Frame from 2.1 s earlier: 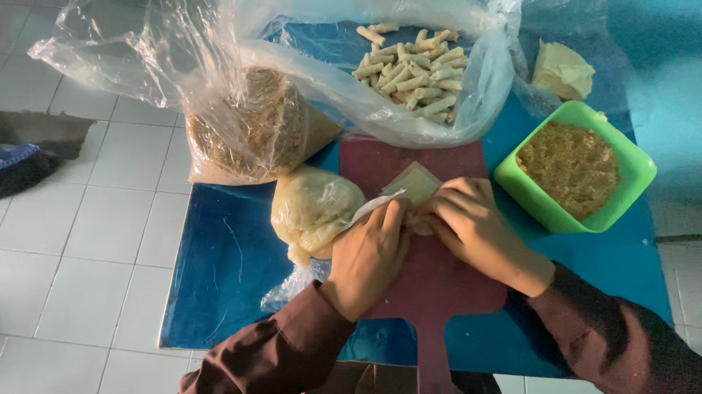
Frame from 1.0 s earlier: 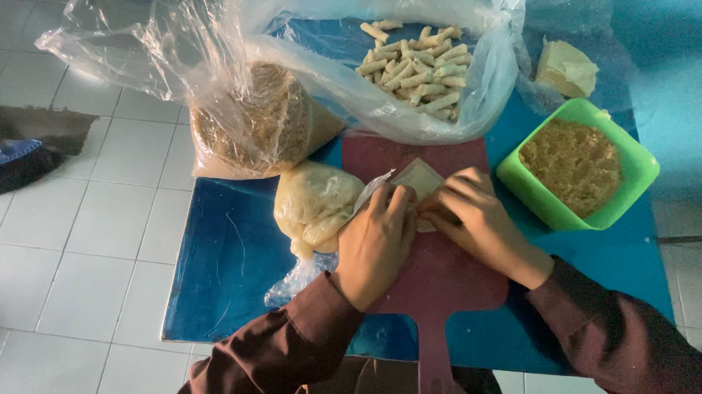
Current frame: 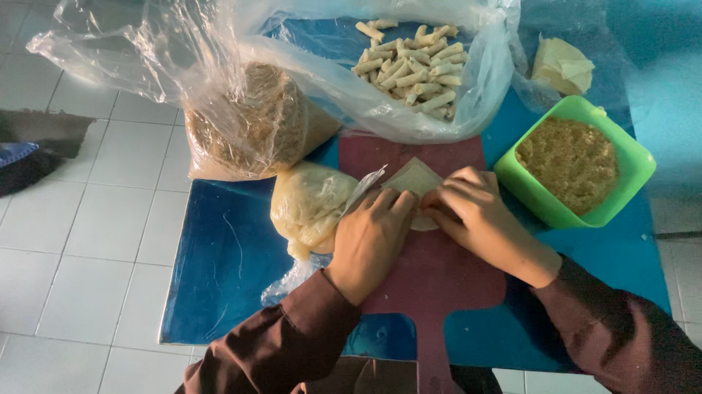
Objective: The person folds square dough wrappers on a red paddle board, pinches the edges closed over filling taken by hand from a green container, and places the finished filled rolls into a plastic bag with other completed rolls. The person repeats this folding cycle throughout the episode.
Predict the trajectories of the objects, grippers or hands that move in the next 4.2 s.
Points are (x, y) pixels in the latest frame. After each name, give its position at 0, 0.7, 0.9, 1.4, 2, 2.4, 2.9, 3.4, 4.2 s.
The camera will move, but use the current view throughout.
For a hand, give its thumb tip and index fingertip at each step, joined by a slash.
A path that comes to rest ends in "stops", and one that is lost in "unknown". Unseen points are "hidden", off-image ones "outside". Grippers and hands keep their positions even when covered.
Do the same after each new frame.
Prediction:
square dough wrapper: (420, 201) (420, 197) (420, 195) (420, 192) (422, 184) (457, 115) hidden hidden hidden
left hand: (411, 215)/(410, 204) (402, 224)/(412, 199) (401, 224)/(410, 202) (396, 223)/(407, 184) (396, 236)/(401, 209) (399, 229)/(404, 208) (390, 226)/(391, 204) (399, 219)/(402, 202) (404, 209)/(395, 201)
right hand: (432, 219)/(430, 207) (433, 219)/(428, 202) (433, 214)/(428, 201) (438, 212)/(429, 196) (437, 199)/(425, 182) (469, 120)/(485, 106) (550, 148)/(551, 136) (540, 166)/(541, 155) (420, 214)/(417, 202)

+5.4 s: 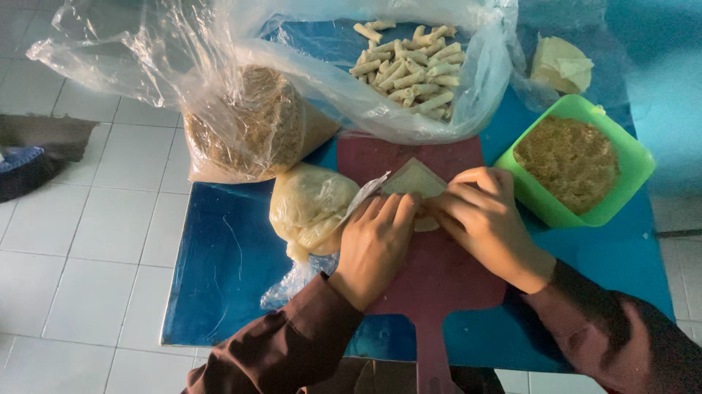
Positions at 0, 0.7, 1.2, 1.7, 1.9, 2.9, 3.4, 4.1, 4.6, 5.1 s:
left hand: (409, 219)/(413, 201) (404, 216)/(397, 200) (411, 221)/(410, 211) (415, 223)/(413, 195) (416, 219)/(412, 195) (406, 219)/(406, 205) (401, 222)/(401, 208) (410, 223)/(406, 214) (418, 226)/(423, 206) (412, 229)/(424, 209)
right hand: (436, 217)/(430, 205) (454, 212)/(458, 206) (452, 221)/(463, 213) (435, 214)/(434, 204) (436, 221)/(431, 207) (425, 238)/(427, 213) (428, 209)/(428, 203) (428, 206)/(430, 199) stops

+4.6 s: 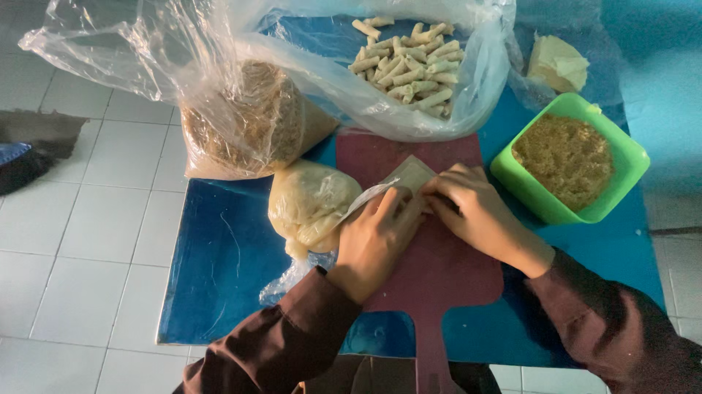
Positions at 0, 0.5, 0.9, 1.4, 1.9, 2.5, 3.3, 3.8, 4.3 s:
small clear plastic piping bag: (355, 205) (355, 203) (353, 203) (356, 200) stops
left hand: (416, 223)/(421, 204) (410, 226)/(422, 207) (413, 231)/(417, 214) (417, 204)/(406, 194) (409, 211)/(411, 200) (411, 216)/(411, 199) (415, 197)/(410, 190) (407, 214)/(409, 198) (404, 208)/(407, 178)

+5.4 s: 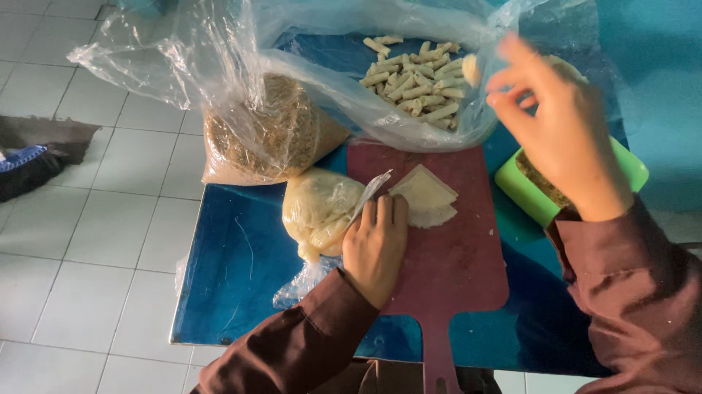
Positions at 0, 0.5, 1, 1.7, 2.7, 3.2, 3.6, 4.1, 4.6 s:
left hand: (392, 230)/(395, 203) (395, 224)/(398, 204) (408, 216)/(400, 197) (397, 215)/(396, 203) (420, 215)/(413, 199) (415, 216)/(411, 202) (415, 216)/(403, 200) (416, 220)/(412, 206) (415, 221)/(415, 206)
right hand: (495, 107)/(503, 64) (549, 188)/(555, 174) (560, 168)/(562, 163) (426, 220)/(417, 206) (439, 211)/(442, 204) (447, 214)/(454, 205) (445, 217)/(453, 205) (435, 213)/(435, 200) (439, 211)/(438, 199)

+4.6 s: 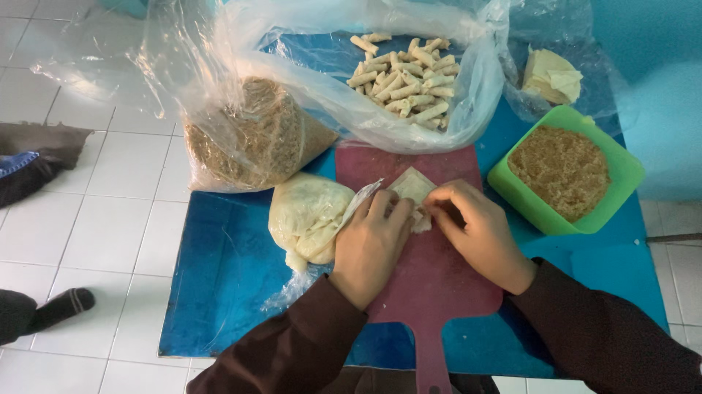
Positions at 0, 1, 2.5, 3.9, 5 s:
left hand: (409, 223)/(408, 207) (404, 228)/(407, 212) (407, 211)/(407, 204) (408, 206)/(405, 199) (394, 226)/(406, 187)
right hand: (433, 212)/(432, 200) (432, 224)/(419, 211) (426, 214)/(421, 205) (426, 204)/(425, 195) (431, 203)/(421, 191)

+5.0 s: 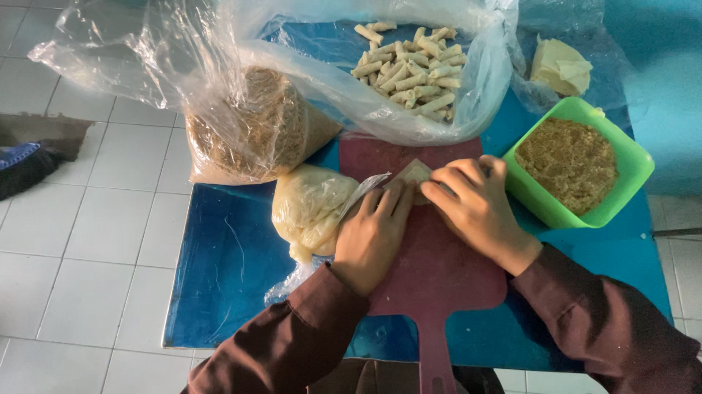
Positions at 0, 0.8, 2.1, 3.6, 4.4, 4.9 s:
small clear plastic piping bag: (354, 197) (352, 192) (317, 232) hidden hidden hidden
left hand: (397, 219)/(409, 180) (394, 205)/(401, 185) (398, 187)/(415, 175) (411, 174)/(412, 156) (402, 207)/(409, 190) (401, 207)/(411, 189)
right hand: (435, 196)/(425, 184) (438, 190)/(434, 181) (429, 202)/(427, 191) (442, 204)/(433, 189) (436, 203)/(434, 193) (439, 186)/(437, 175)

